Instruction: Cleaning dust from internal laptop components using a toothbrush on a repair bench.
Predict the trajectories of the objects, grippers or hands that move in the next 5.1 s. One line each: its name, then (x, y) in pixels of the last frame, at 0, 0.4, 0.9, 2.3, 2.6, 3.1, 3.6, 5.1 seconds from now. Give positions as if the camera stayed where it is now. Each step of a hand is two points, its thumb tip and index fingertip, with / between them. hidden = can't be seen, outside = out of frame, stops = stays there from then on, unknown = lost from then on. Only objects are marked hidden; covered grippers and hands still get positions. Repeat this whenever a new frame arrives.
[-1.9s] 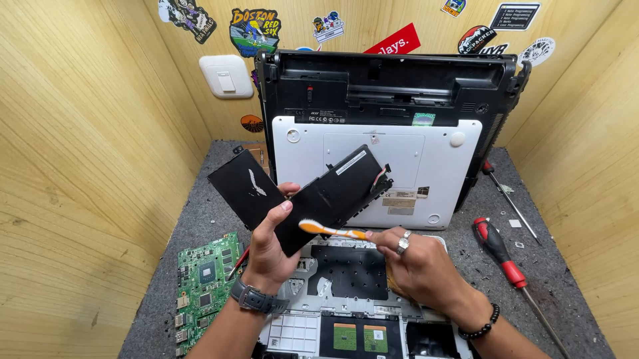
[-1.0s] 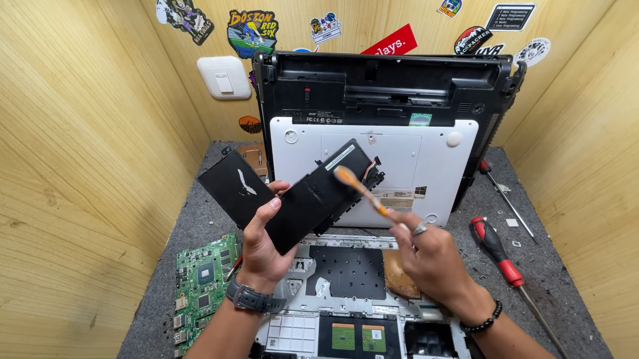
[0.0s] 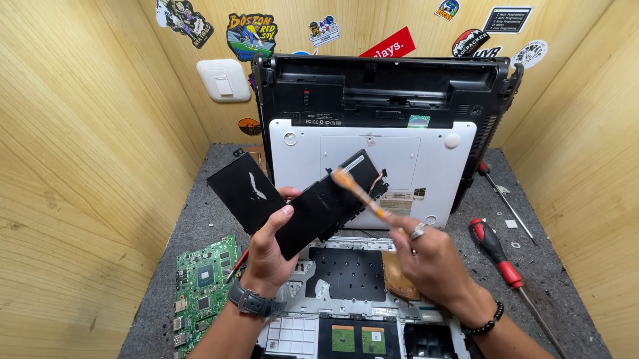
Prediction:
black L-shaped laptop battery: (305, 209) (306, 209) (308, 211) (292, 206) (293, 204) (296, 207) (298, 209) (301, 210)
orange and white toothbrush: (373, 205) (379, 200) (359, 221) (373, 209) (344, 241) (374, 210) (392, 201) (369, 218)
left hand: (290, 211)/(297, 194) (295, 212)/(300, 196) (299, 215)/(304, 199) (270, 205)/(279, 185) (270, 204)/(278, 185) (276, 208)/(286, 188) (281, 210)/(291, 191) (284, 209)/(292, 191)
right hand: (394, 237)/(386, 224) (395, 235)/(390, 215) (380, 249)/(372, 229) (388, 239)/(384, 221) (372, 258)/(360, 241) (389, 239)/(386, 225) (400, 228)/(400, 219) (387, 239)/(387, 228)

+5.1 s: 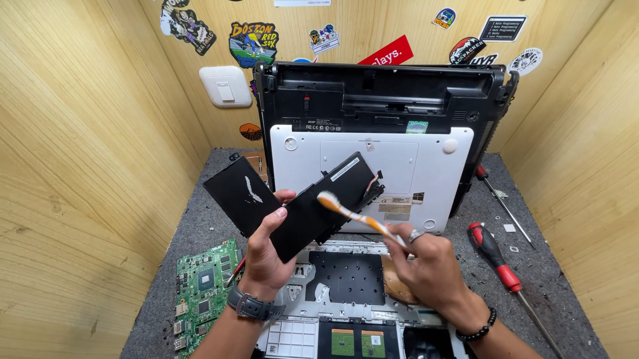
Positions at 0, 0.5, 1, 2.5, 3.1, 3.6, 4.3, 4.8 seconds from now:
black L-shaped laptop battery: (301, 213) (300, 213) (302, 215) (304, 215) (298, 213) (324, 242) stops
orange and white toothbrush: (368, 221) (381, 212) (373, 215) (362, 231) (375, 215) (366, 222) (371, 218) (357, 245)
left hand: (284, 213)/(292, 195) (283, 213)/(292, 194) (282, 215)/(297, 197) (281, 214)/(299, 195) (241, 207)/(292, 194) (276, 201)/(345, 218) (284, 200)/(347, 230) (286, 200)/(348, 230)
right hand: (386, 242)/(386, 231) (392, 237)/(393, 233) (391, 239)/(391, 227) (379, 250)/(378, 245) (392, 239)/(392, 229) (413, 227)/(394, 214) (409, 226)/(394, 211) (392, 243)/(374, 234)

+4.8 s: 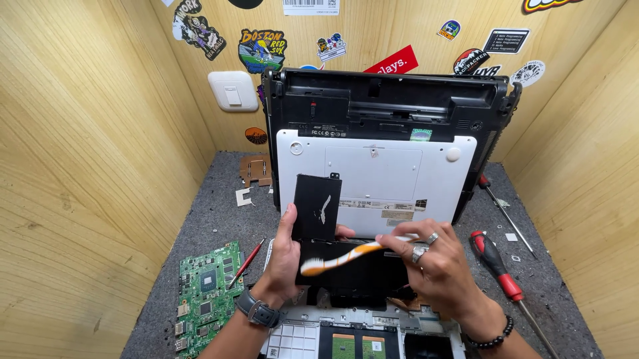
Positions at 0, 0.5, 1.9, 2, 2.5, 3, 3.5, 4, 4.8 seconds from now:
orange and white toothbrush: (360, 250) (371, 223) (378, 235) (367, 248) (376, 243) (364, 250) (360, 260) (372, 239) (380, 235)
left hand: (292, 203)/(352, 235) (290, 203)/(349, 232) (290, 208)/(350, 232) (291, 206)/(349, 234) (293, 206)/(354, 237) (294, 206)/(347, 230) (292, 207)/(342, 223) (293, 205)/(354, 237) (290, 208)/(354, 236)
right hand: (395, 248)/(378, 240) (406, 237)/(389, 222) (405, 238)/(406, 233) (392, 248)/(397, 245) (398, 243)/(406, 246) (385, 250)/(397, 250) (380, 260)/(390, 252) (395, 242)/(401, 233) (401, 238)/(409, 231)

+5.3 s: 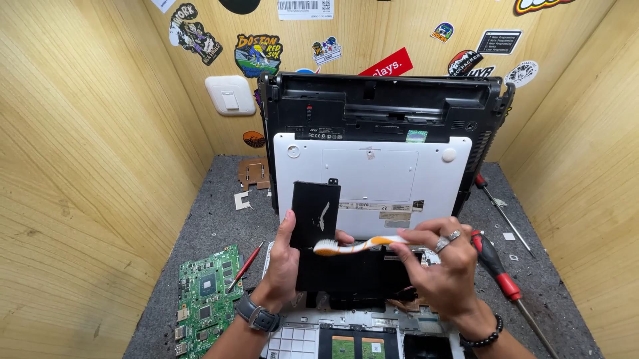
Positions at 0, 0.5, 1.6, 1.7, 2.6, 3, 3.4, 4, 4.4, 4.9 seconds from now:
orange and white toothbrush: (370, 242) (364, 255) (367, 256) (378, 241) (368, 252) (367, 252) (365, 250) (370, 248) (367, 256) (361, 266)
right hand: (392, 245)/(401, 235) (384, 255)/(392, 246) (387, 255)/(397, 252) (399, 243)/(408, 243) (388, 254)/(401, 254) (386, 251)/(400, 253) (386, 250)/(398, 249) (389, 249)/(402, 245) (385, 254)/(395, 249) (376, 263)/(389, 255)

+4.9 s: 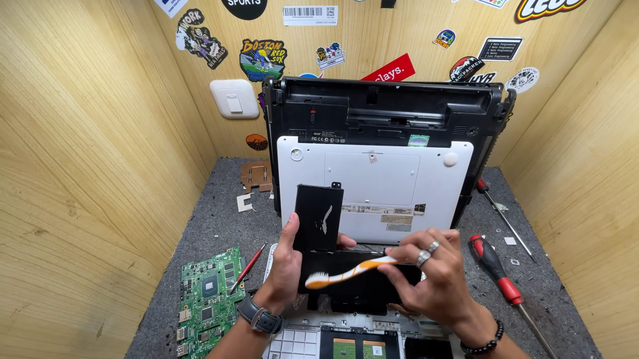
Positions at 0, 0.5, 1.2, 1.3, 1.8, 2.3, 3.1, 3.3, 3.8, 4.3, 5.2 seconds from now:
orange and white toothbrush: (361, 267) (387, 232) (376, 248) (383, 243) (369, 266) (383, 243) (391, 236) (369, 266) (384, 239) (373, 253) (360, 268)
left hand: (294, 212)/(345, 236) (294, 214)/(347, 231) (305, 216)/(351, 245) (300, 225)/(305, 218) (312, 223)/(351, 244) (308, 234)/(316, 242) (308, 249)/(298, 259) (311, 247)/(349, 246) (306, 246)/(302, 258) (312, 231)/(351, 243) (307, 221)/(349, 245)
right hand: (377, 265)/(390, 257) (408, 237)/(416, 232) (395, 250)/(408, 250) (401, 246)/(412, 247) (386, 264)/(400, 263) (401, 247)/(414, 251) (409, 241)/(421, 246) (386, 264)/(401, 265) (402, 243)/(412, 247) (390, 255)/(405, 253) (375, 269)/(389, 263)

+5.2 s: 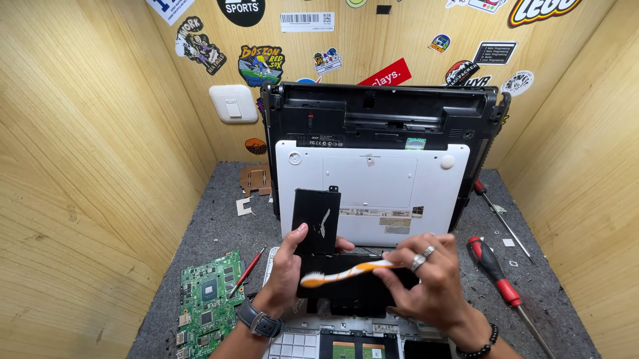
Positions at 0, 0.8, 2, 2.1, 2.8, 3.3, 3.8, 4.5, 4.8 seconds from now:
orange and white toothbrush: (358, 269) (377, 242) (373, 247) (357, 272) (371, 250) (355, 271) (362, 265) (356, 268) (367, 250)
right hand: (373, 270)/(387, 264) (394, 250)/(415, 254) (392, 253)/(414, 258) (374, 273)/(398, 275) (388, 257)/(410, 259) (372, 272)/(396, 273) (380, 265)/(400, 264) (373, 268)/(393, 267) (386, 254)/(408, 254)

